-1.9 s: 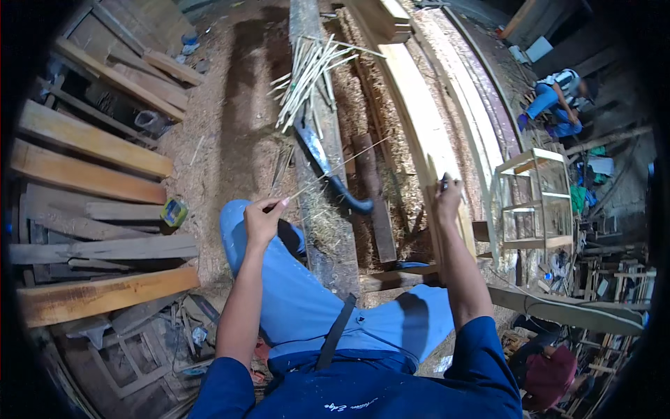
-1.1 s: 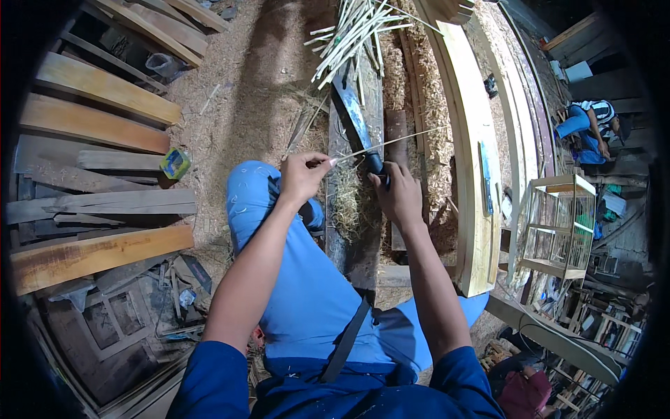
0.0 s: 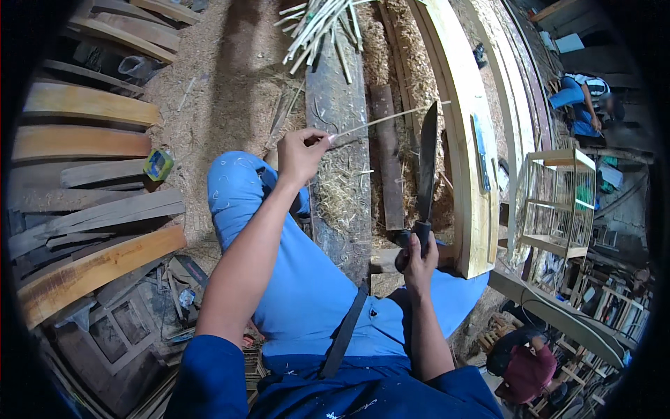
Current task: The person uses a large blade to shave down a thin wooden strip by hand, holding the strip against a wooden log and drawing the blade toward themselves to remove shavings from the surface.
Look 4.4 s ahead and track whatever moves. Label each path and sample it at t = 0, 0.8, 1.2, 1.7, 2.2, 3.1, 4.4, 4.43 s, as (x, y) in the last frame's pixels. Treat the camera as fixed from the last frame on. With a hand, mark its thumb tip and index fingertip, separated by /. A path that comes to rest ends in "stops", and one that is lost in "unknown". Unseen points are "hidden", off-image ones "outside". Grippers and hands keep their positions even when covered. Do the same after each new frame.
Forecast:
large machete with black curved handle: (425, 194) (365, 178) (364, 182) (364, 183) (363, 183) (362, 185) (362, 181) (362, 179)
thin wooden strip: (385, 118) (383, 134) (383, 133) (389, 133) (389, 133) (390, 132) (391, 137) (381, 133)
right hand: (409, 236)/(409, 233) (363, 223)/(379, 191) (370, 228)/(376, 197) (370, 230)/(375, 200) (369, 231)/(374, 200) (369, 232)/(374, 203) (370, 227)/(376, 197) (370, 225)/(376, 196)

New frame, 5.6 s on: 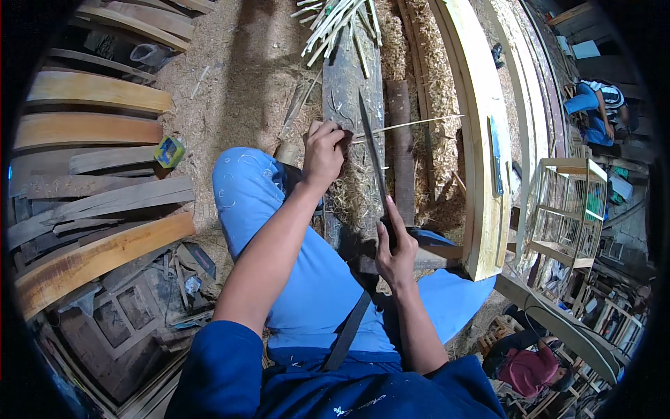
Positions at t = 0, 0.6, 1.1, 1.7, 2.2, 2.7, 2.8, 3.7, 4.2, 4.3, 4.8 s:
large machete with black curved handle: (378, 174) (380, 173) (374, 174) (381, 172) (379, 164) (374, 167) (374, 169) (372, 161) (370, 162) (369, 161) (371, 153)
thin wooden strip: (404, 125) (405, 124) (404, 123) (406, 124) (402, 122) (414, 123) (420, 124) (425, 114) (425, 114) (425, 114) (415, 132)
left hand: (343, 139)/(348, 132) (343, 139)/(346, 131) (343, 139)/(346, 132) (342, 138)/(346, 132) (344, 139)/(348, 131) (348, 131)/(348, 127) (356, 118)/(353, 112) (408, 95)/(426, 76) (404, 91)/(423, 70) (396, 85)/(409, 64) (342, 140)/(343, 132)
right hand: (383, 224)/(389, 196) (382, 223)/(391, 195) (380, 223)/(386, 195) (383, 221)/(390, 193) (384, 213)/(392, 185) (378, 212)/(385, 184) (378, 213)/(386, 184) (376, 205)/(381, 174) (372, 205)/(379, 175) (372, 203)/(379, 175) (380, 198)/(389, 170)

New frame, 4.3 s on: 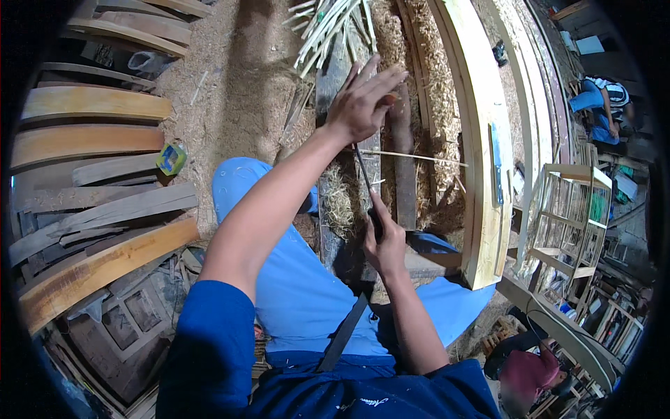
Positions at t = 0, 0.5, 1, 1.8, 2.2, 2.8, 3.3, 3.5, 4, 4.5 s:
large machete with black curved handle: (365, 176) (367, 168) (387, 142) (364, 137) (365, 137) (362, 135) (362, 134) (361, 131) (361, 130) (357, 120)
thin wooden strip: (410, 156) (406, 154) (414, 136) (406, 121) (406, 121) (406, 119) stops
left hand: (391, 98)/(405, 76) (339, 154)/(339, 146) (348, 157)/(349, 153) (354, 158)/(352, 152) stops
right hand: (368, 217)/(375, 190) (376, 213)/(385, 185) (383, 186)/(394, 194) (380, 176)/(390, 187) (379, 176)/(389, 185) (377, 173)/(389, 184) (379, 168)/(391, 181) stops

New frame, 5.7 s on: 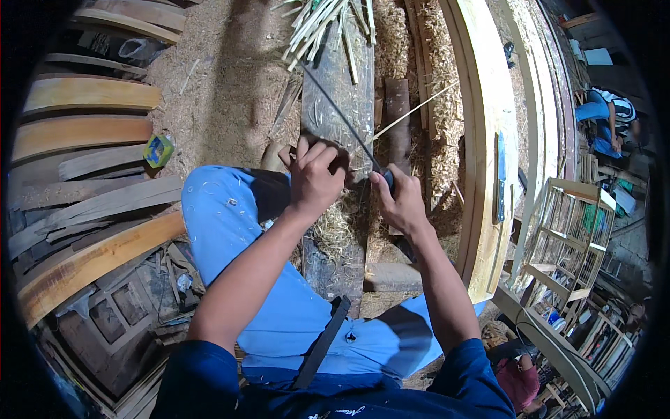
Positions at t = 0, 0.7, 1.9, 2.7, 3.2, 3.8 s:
large machete with black curved handle: (354, 133) (358, 135) (357, 130) (351, 132) (411, 146) (401, 187)
thin wooden strip: (403, 116) (410, 116) (403, 114) (401, 111) (417, 133) (384, 99)
left hand: (346, 159)/(343, 157) (347, 160)/(347, 158) (347, 158)/(344, 158) (347, 157)/(345, 156) (344, 152)/(343, 148) (315, 147)/(316, 153)
right hand: (371, 173)/(384, 184) (371, 175)/(383, 186) (370, 175)/(382, 184) (371, 172)/(382, 184) (392, 200)/(395, 215) (387, 235)/(393, 222)

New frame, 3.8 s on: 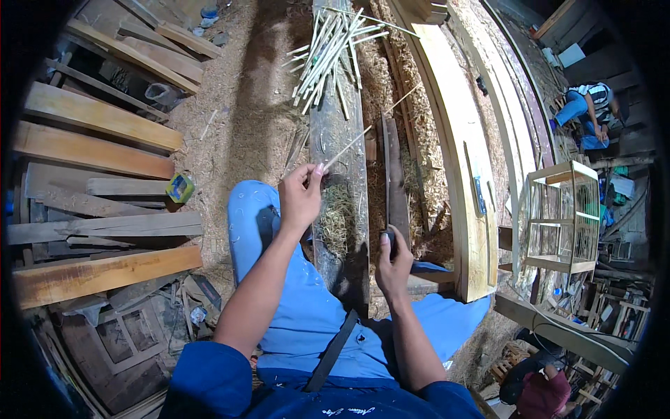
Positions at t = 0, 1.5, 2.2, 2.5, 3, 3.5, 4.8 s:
large machete with black curved handle: (387, 189) (350, 188) (350, 188) (350, 188) (350, 188) (358, 202) (366, 165)
thin wooden strip: (368, 128) (428, 192) (425, 203) (426, 202) (425, 184) (399, 162) (389, 156)
left hand: (322, 167)/(322, 173) (361, 193)/(359, 202) (366, 200)/(365, 208) (369, 198)/(367, 206) (363, 190)/(363, 189) (350, 173)/(349, 174) (348, 183)/(348, 179)
right hand: (384, 237)/(389, 227) (411, 187)/(395, 187) (418, 194)/(400, 198) (418, 194)/(401, 198) (412, 195)/(399, 193) (344, 237)/(368, 238) (381, 204)/(383, 219)

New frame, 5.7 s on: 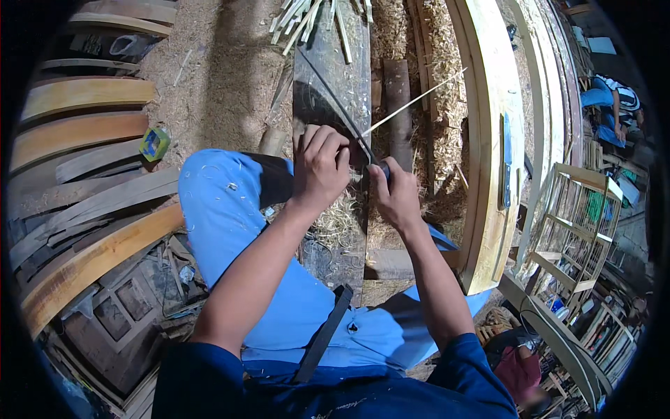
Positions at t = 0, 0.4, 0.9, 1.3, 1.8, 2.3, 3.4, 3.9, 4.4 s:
large machete with black curved handle: (348, 118) (348, 114) (347, 117) (346, 115) (348, 113) (347, 116) (476, 186) (519, 203) (515, 201)
thin wooden strip: (409, 103) (412, 104) (413, 107) (417, 103) (426, 100) hidden hidden hidden hidden
left hand: (344, 150)/(342, 144) (347, 148)/(345, 145) (347, 150)/(347, 146) (348, 150)/(346, 146) (349, 149)/(347, 146) (348, 150)/(345, 145) (349, 127)/(344, 119) (383, 127)/(377, 113) (388, 130)/(383, 115)
right hand: (371, 165)/(381, 174) (370, 164)/(379, 173) (372, 163)/(382, 173) (369, 160)/(379, 171) (369, 158)/(377, 167) (368, 162)/(379, 174) (454, 217)/(463, 217) (491, 224)/(502, 229) (489, 224)/(503, 227)

